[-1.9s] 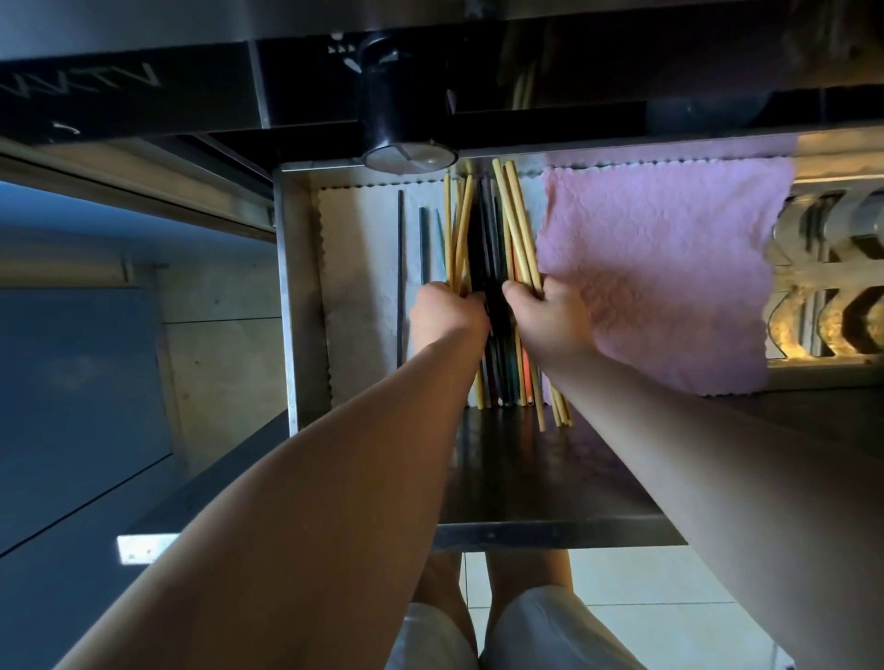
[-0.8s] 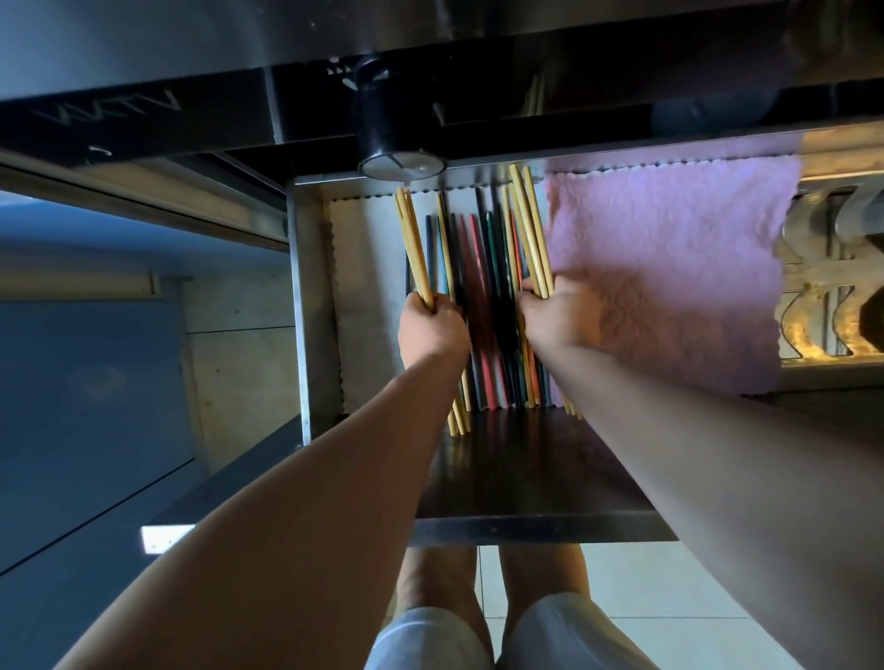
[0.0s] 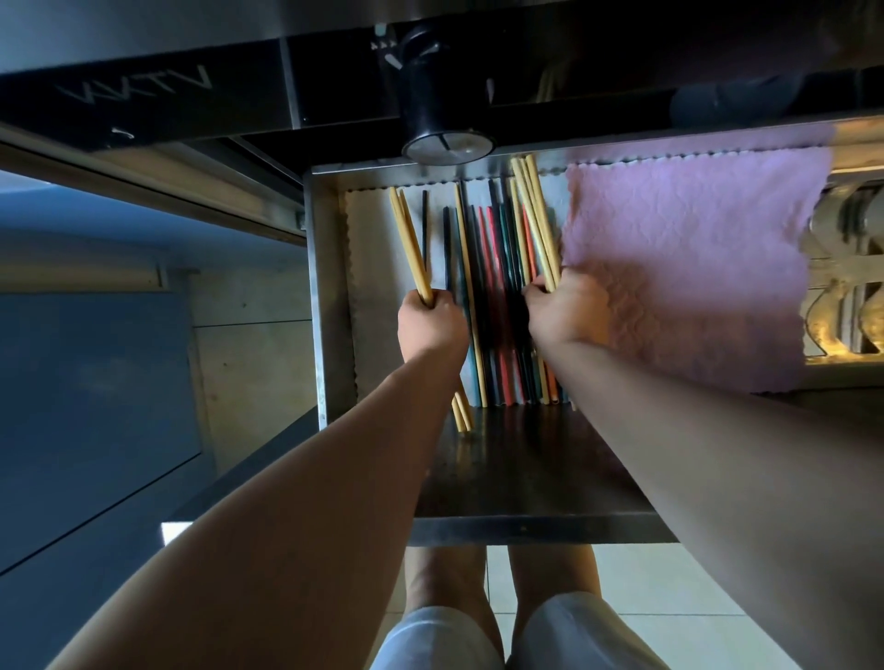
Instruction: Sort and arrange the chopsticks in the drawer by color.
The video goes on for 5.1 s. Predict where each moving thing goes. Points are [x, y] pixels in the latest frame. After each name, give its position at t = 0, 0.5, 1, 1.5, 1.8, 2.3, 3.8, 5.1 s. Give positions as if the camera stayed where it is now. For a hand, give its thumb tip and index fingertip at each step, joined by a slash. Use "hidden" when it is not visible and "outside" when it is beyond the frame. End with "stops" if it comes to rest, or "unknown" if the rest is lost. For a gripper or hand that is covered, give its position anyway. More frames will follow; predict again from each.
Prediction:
bundle of wooden chopsticks: [431, 308] [402, 296] [417, 296] [439, 298] [441, 297] [460, 293] [428, 294] [482, 289]
bundle of wooden chopsticks: [551, 283] [551, 279] [558, 295] [563, 290] [556, 291] [555, 292] [586, 288] [607, 288]
bunch of colored chopsticks: [506, 301] [506, 301] [506, 301] [506, 301] [506, 301] [506, 301] [506, 301] [526, 306]
left hand: [438, 300]/[449, 303] [402, 281]/[413, 305] [425, 276]/[429, 305] [468, 296]/[453, 300] [458, 305]/[449, 304] [471, 306]/[472, 311] [429, 286]/[423, 305] [484, 278]/[478, 299]
right hand: [532, 282]/[545, 285] [533, 277]/[538, 293] [520, 283]/[530, 292] [529, 282]/[535, 296] [523, 281]/[531, 294] [522, 282]/[530, 297] [554, 274]/[556, 293] [572, 274]/[576, 296]

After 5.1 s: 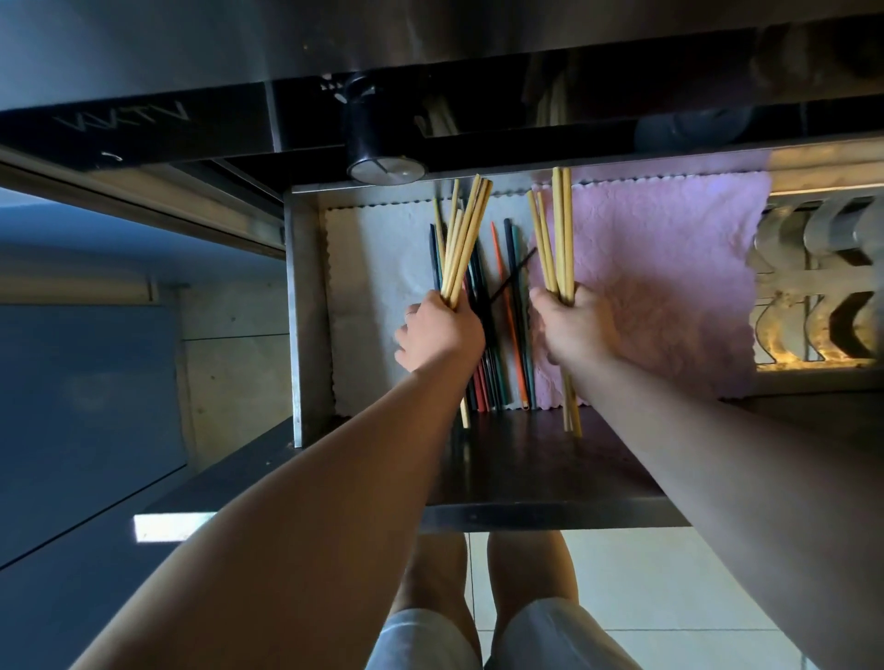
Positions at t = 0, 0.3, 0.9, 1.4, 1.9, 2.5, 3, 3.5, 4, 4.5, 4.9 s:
bundle of wooden chopsticks: [452, 300] [468, 299] [473, 293] [457, 302] [476, 299] [383, 326] [351, 311] [349, 305] stops
bundle of wooden chopsticks: [565, 298] [574, 295] [589, 299] [571, 298] [569, 300] [484, 315] [399, 305] [378, 301] stops
bunch of colored chopsticks: [490, 315] [506, 314] [516, 311] [510, 310] [521, 308] [524, 295] stops
left hand: [453, 290]/[449, 309] [476, 286]/[476, 307] [480, 284]/[489, 306] [468, 288]/[480, 307] [486, 286]/[498, 307] [389, 301]/[401, 318] [358, 342]/[329, 315] [377, 353]/[354, 295] [377, 367]/[361, 291] [391, 359]/[370, 294] [381, 357]/[375, 289]
right hand: [533, 286]/[537, 306] [544, 280]/[543, 297] [558, 285]/[561, 301] [539, 285]/[545, 304] [539, 285]/[546, 307] [458, 298]/[450, 320] [391, 308]/[404, 298] [399, 298]/[392, 279] [410, 304]/[396, 272] [413, 301]/[404, 283] [414, 303]/[400, 284]

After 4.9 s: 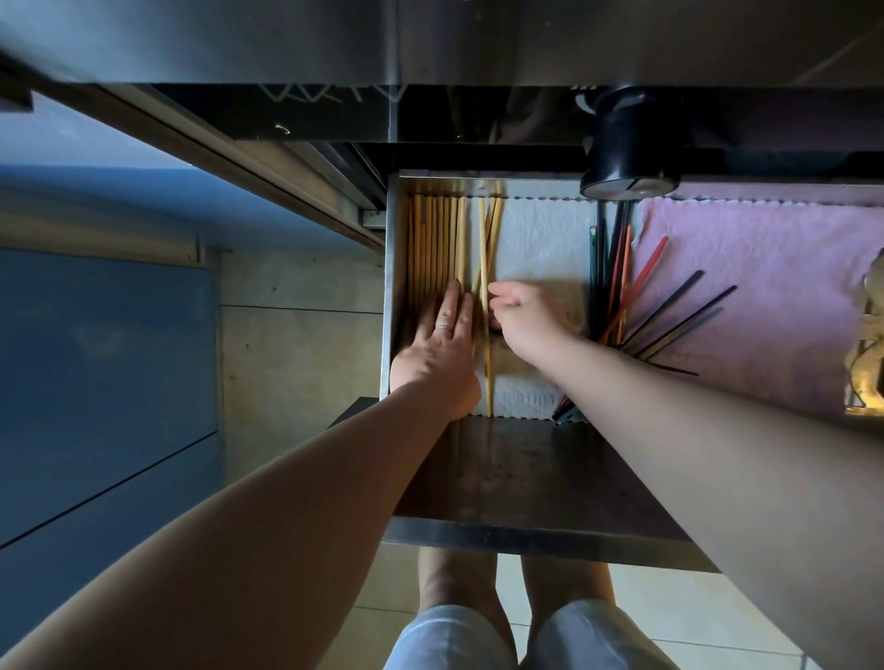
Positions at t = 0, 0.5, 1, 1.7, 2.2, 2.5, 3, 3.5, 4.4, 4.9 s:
black chopstick: [594, 352] [594, 352] [594, 352] [594, 352] [581, 351] [574, 350] [589, 365] hidden hidden hidden
left hand: [461, 356]/[465, 285] [450, 358]/[470, 292] [459, 371]/[466, 298] [458, 372]/[462, 297] [456, 381]/[465, 307] [455, 377]/[477, 307] [454, 378]/[493, 321] [451, 378]/[482, 306] [465, 353]/[433, 302] [461, 375]/[433, 311]
right hand: [503, 305]/[486, 282] [491, 288]/[486, 273] [478, 275]/[479, 290] [487, 272]/[497, 285] [481, 290]/[476, 285] [500, 337]/[504, 329] [535, 324]/[542, 318] [523, 307]/[521, 288] [437, 248]/[427, 213] [428, 240]/[435, 194]

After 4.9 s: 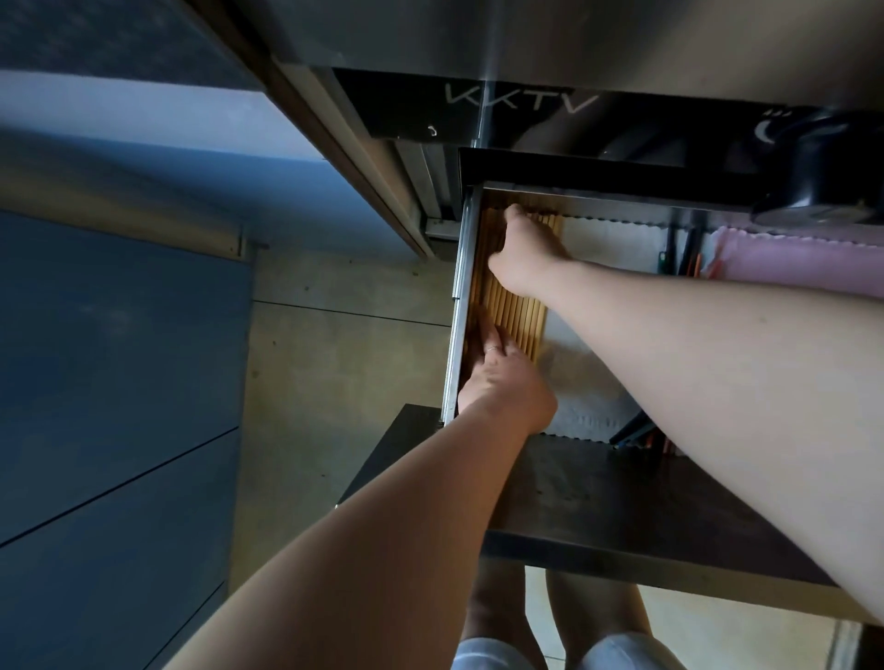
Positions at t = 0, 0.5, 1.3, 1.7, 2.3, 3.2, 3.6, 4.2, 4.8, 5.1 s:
short wooden chopstick: hidden [538, 257] [613, 311] [549, 332] [541, 329] stops
black chopstick: hidden hidden [663, 386] [663, 386] [663, 386] [663, 386] [715, 386] outside stops
black chopstick: [726, 375] [726, 375] [726, 375] [726, 375] [726, 375] [726, 375] [755, 380] [806, 354] [771, 342] [806, 346]
left hand: [522, 389]/[495, 323] [538, 380]/[522, 306] [501, 393]/[552, 327] [506, 382]/[550, 310] [505, 379]/[532, 298] [593, 389]/[597, 346] [676, 410]/[662, 401] [642, 383]/[651, 374] [657, 354]/[651, 361] [676, 347]/[673, 340]
right hand: [499, 252]/[508, 207] [531, 236]/[526, 255] [652, 223]/[645, 239] [584, 304]/[580, 294] [562, 316]/[544, 316] [678, 352]/[658, 338] [739, 381]/[721, 355] [806, 350]/[783, 332] [731, 337]/[726, 348] [783, 336]/[770, 343]

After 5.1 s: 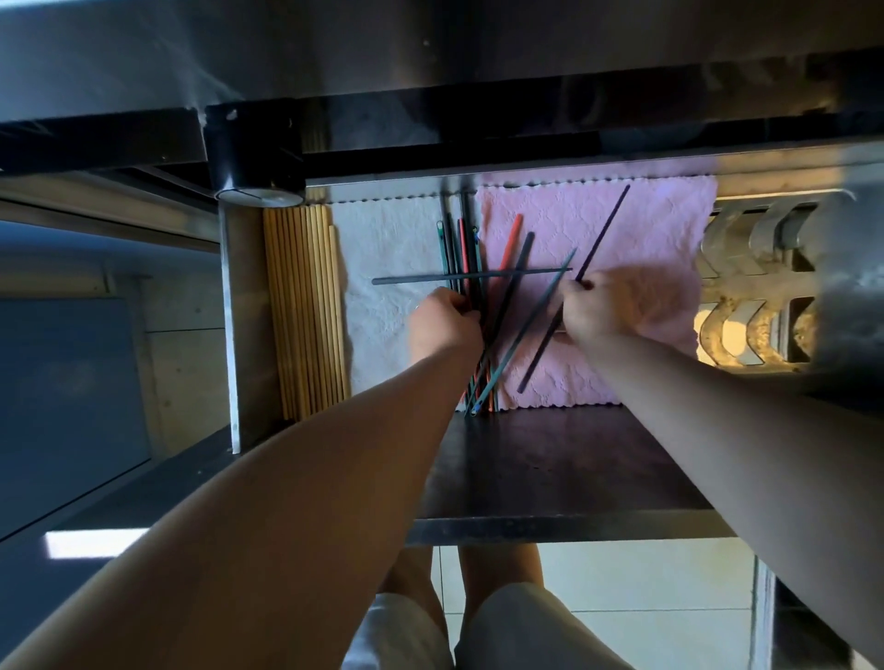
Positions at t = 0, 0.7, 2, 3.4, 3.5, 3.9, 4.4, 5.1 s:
black chopstick: [471, 275] [471, 275] [471, 275] [471, 275] [471, 275] [471, 275] [471, 275] [383, 247]
black chopstick: [575, 287] [551, 288] [521, 299] [499, 297] [494, 302] [487, 298] [481, 292] [504, 288]
pair of black chopsticks: hidden hidden [440, 302] [434, 292] [424, 300] [385, 333] [376, 335] [371, 286]
left hand: [467, 310]/[467, 304] [481, 316]/[473, 327] [442, 307]/[454, 301] [436, 285]/[438, 302] [422, 295]/[428, 308] [391, 326]/[400, 338] [385, 332]/[388, 343] [381, 294]/[373, 268]
right hand: [568, 280]/[566, 288] [538, 286]/[530, 297] [510, 299]/[503, 307] [484, 292]/[485, 315] [476, 292]/[477, 312] [471, 290]/[472, 289] [472, 283]/[477, 278] [499, 285]/[502, 295]

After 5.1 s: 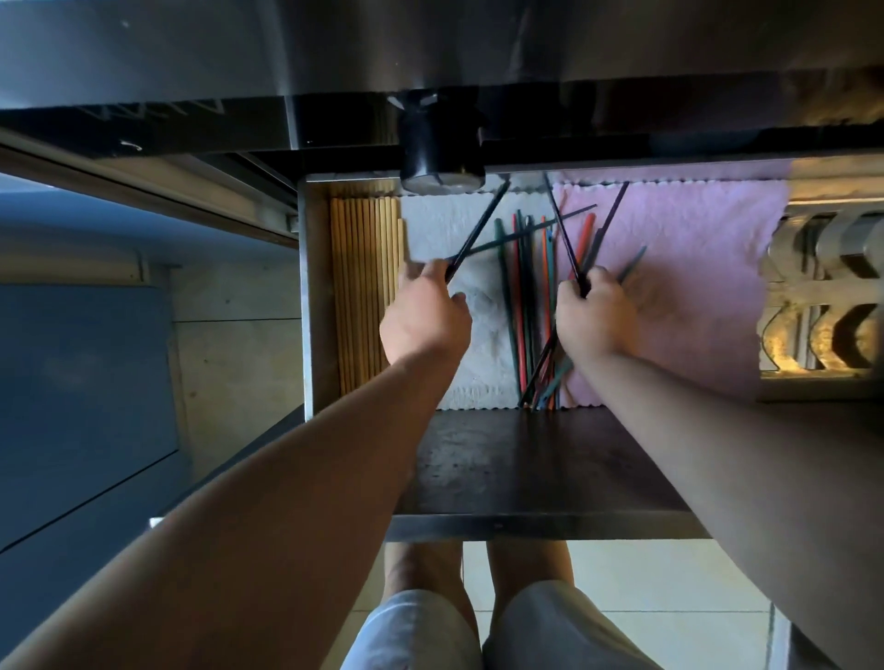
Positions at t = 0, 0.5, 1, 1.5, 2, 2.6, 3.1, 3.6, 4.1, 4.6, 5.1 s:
black chopstick: [504, 240] [518, 285] hidden hidden hidden hidden hidden hidden hidden hidden hidden
black chopstick: [581, 286] [610, 308] [629, 311] [524, 314] [462, 306] [431, 301] [427, 301] [422, 291] stops
pair of black chopsticks: [446, 280] [469, 275] [506, 307] [430, 315] [423, 307] [417, 302] [415, 301] [412, 293] stops
dark gray chopstick: [569, 313] [569, 313] [569, 313] [569, 313] [569, 313] [569, 313] [569, 313] [569, 313] [569, 313] [568, 305] [604, 285]
left hand: [456, 289]/[446, 262] [465, 295]/[470, 274] [520, 300]/[523, 326] [433, 314]/[447, 306] [417, 340]/[412, 317] [395, 349]/[413, 280] [393, 369]/[417, 297] [460, 350]/[474, 301] [511, 326]/[499, 321] [503, 326]/[500, 316] [522, 311]/[518, 321]
right hand: [574, 283]/[576, 293] [599, 286]/[576, 297] [610, 278]/[601, 312] [505, 302]/[496, 318] [458, 313]/[464, 289] [459, 320]/[449, 304] [446, 330]/[439, 311] [534, 323]/[518, 314] [591, 314]/[590, 317] [560, 289]/[570, 306] [603, 277]/[592, 291]

